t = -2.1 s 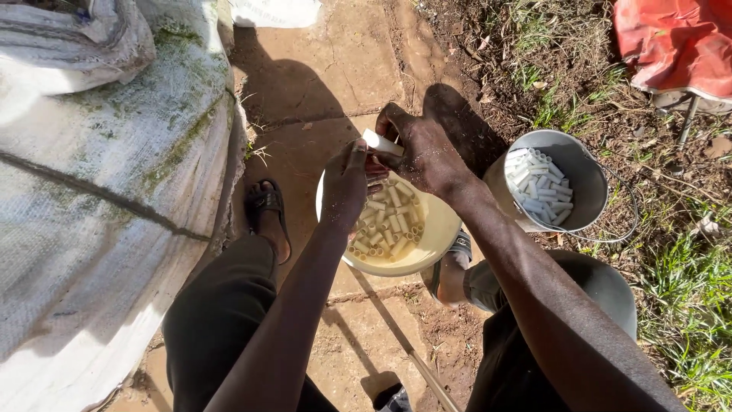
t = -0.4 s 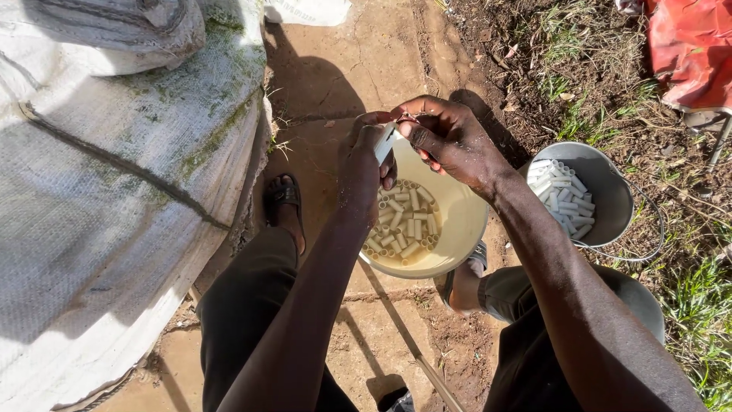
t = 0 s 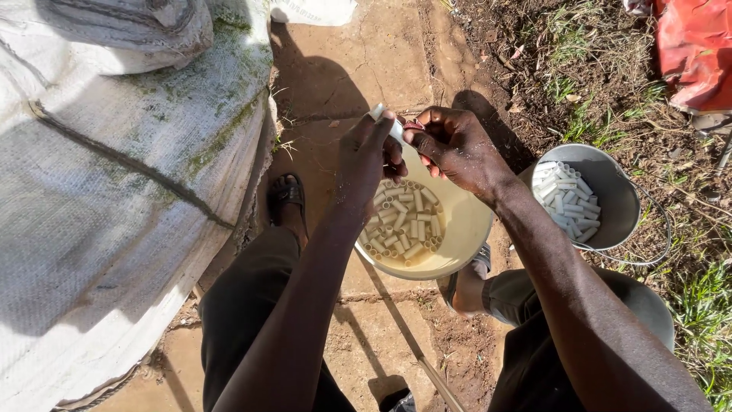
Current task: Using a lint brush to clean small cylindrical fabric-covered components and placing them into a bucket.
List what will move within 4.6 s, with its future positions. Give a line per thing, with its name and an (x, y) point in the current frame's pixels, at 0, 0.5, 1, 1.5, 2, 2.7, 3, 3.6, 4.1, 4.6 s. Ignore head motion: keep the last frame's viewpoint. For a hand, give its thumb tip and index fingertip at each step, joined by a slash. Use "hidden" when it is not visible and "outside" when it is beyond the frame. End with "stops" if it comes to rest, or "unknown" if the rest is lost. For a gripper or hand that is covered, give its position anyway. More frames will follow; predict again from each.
small white cylindrical tube: (391, 124) (387, 114) (381, 110) (385, 109) (388, 119) (384, 142) (384, 147) (385, 135) (387, 141) (390, 141)
left hand: (389, 112)/(400, 126) (377, 94)/(395, 132) (362, 95)/(387, 110) (372, 92)/(399, 111) (376, 98)/(401, 101) (354, 102)/(395, 127) (354, 102)/(398, 132) (348, 92)/(398, 126) (354, 91)/(409, 133) (361, 94)/(408, 137)
right hand: (409, 133)/(411, 142) (403, 123)/(402, 128) (404, 132)/(407, 135) (404, 134)/(406, 140) (390, 136)/(395, 143) (398, 129)/(402, 125) (397, 142)/(400, 135) (409, 124)/(406, 115) (396, 129)/(390, 129) (396, 130)/(395, 133)

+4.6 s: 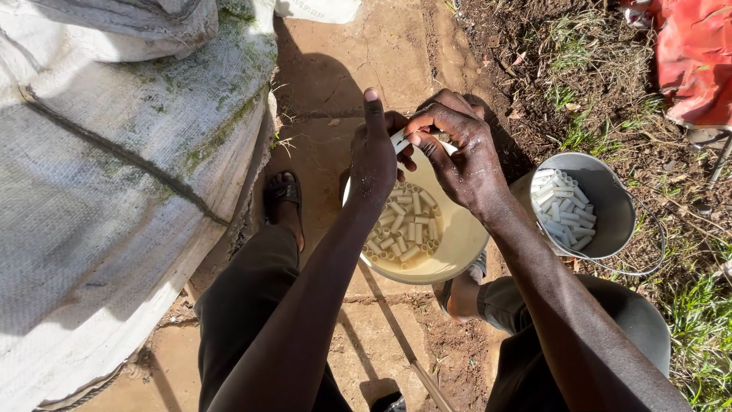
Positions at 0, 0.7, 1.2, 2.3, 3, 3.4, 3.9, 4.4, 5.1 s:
small white cylindrical tube: (398, 142) (400, 147) (399, 152) (402, 150) (418, 131) (374, 142) (373, 137) (382, 132) (388, 127)
flat red lint brush: hidden hidden hidden (425, 138) (432, 117) hidden hidden hidden hidden
left hand: (370, 92)/(416, 138) (378, 95)/(416, 144) (377, 100)/(415, 152) (368, 92)/(427, 146) (404, 108)/(427, 129) (360, 113)/(389, 122) (361, 105)/(389, 117) (356, 94)/(404, 113) (372, 92)/(403, 118)
right hand: (406, 130)/(405, 134) (406, 137)/(405, 140) (404, 142)/(405, 144) (408, 143)/(399, 139) (420, 124)/(418, 118) (401, 123)/(397, 126) (383, 133)/(388, 137) (398, 133)/(397, 138) (398, 133)/(403, 135)

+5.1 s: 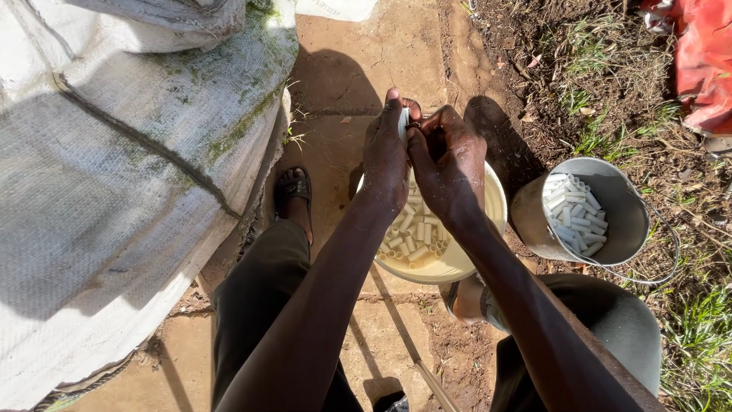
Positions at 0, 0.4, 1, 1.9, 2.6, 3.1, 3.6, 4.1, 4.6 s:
small white cylindrical tube: (404, 128) (400, 137) (394, 142) (393, 149) (393, 144) (391, 145) (396, 149) (397, 153) (395, 157)
left hand: (389, 93)/(419, 119) (402, 102)/(426, 112) (398, 115)/(423, 114) (398, 120)/(418, 118) (395, 110)/(417, 110) (384, 110)/(393, 126) (393, 114)/(401, 128) (395, 123)/(404, 136) (395, 126)/(402, 139)
right hand: (414, 134)/(419, 136) (411, 131)/(413, 141) (404, 138)/(409, 147) (407, 140)/(408, 150) (419, 119)/(411, 129) (407, 137)/(410, 131) (406, 137)/(409, 133) (402, 139)/(408, 138) (403, 145)/(411, 143)

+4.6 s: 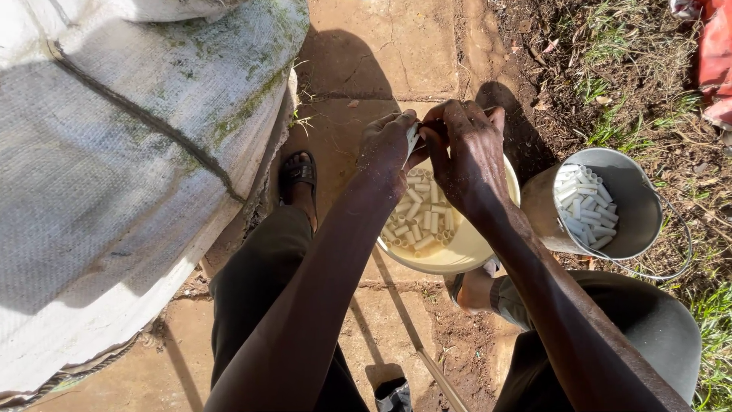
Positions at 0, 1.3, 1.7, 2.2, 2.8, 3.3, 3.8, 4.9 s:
left hand: (412, 109)/(419, 123) (408, 113)/(414, 125) (407, 115)/(416, 128) (409, 119)/(415, 130) (408, 121)/(417, 131) (408, 119)/(417, 132) (409, 114)/(418, 124) (377, 114)/(416, 130)
right hand: (422, 129)/(430, 127) (422, 133)/(425, 128) (419, 135)/(423, 129) (422, 135)/(426, 132) (406, 150)/(412, 148) (412, 147)/(417, 142) (410, 131)/(409, 129) (402, 142)/(408, 137)

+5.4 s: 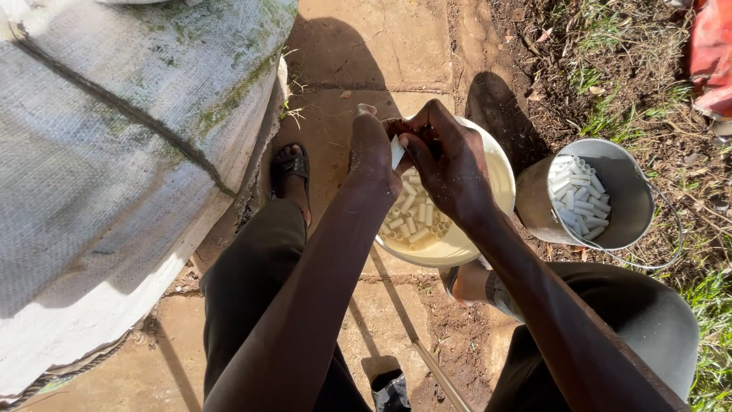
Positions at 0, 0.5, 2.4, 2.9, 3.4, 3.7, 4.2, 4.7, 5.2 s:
small white cylindrical tube: (397, 151) (416, 141) hidden hidden hidden hidden (412, 123) (424, 119) (431, 119)
flat red lint brush: (414, 130) (429, 111) (412, 145) (427, 148) (426, 162) (443, 151) (446, 115) (451, 105) (451, 125)
left hand: (371, 110)/(396, 126) (414, 96)/(420, 124) (401, 109)/(396, 118) (413, 112)/(404, 127) (421, 125)/(411, 139) (441, 117)/(435, 128) (391, 84)/(424, 103) (422, 94)/(428, 85) (433, 100)/(433, 97)
right hand: (390, 137)/(398, 130) (417, 117)/(422, 110) unknown

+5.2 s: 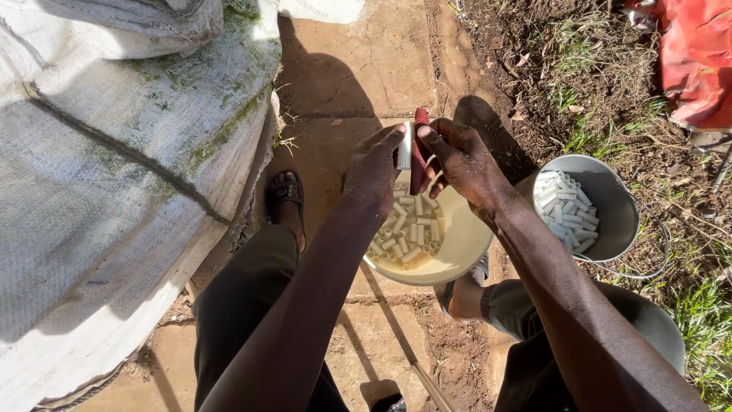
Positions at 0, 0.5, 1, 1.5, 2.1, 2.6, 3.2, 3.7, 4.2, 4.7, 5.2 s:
small white cylindrical tube: (405, 145) (406, 143) (409, 141) (405, 139) (406, 136) (407, 141) (404, 139) (404, 140) (390, 149) (395, 150) (391, 156)
flat red lint brush: (420, 151) (434, 168) (440, 175) (433, 179) (438, 184) (441, 187) (433, 190) (459, 144) (411, 150) stops
left hand: (404, 128)/(405, 126) (398, 125)/(403, 125) (399, 123)/(410, 121) (396, 120)/(415, 115) (396, 119)/(413, 110) (400, 123)/(417, 114) (395, 127)/(414, 124) (395, 121)/(410, 125) (367, 125)/(402, 132) (360, 116)/(404, 142) (356, 119)/(404, 143)
right hand: (416, 130)/(415, 151) (423, 130)/(417, 148) (422, 134)/(417, 146) (405, 130)/(403, 143) (416, 134)/(413, 148) (416, 138)/(413, 150) (407, 142)/(405, 156) (459, 113)/(437, 118) (406, 136)/(413, 121) (393, 147)/(398, 142) (406, 138)/(410, 143)

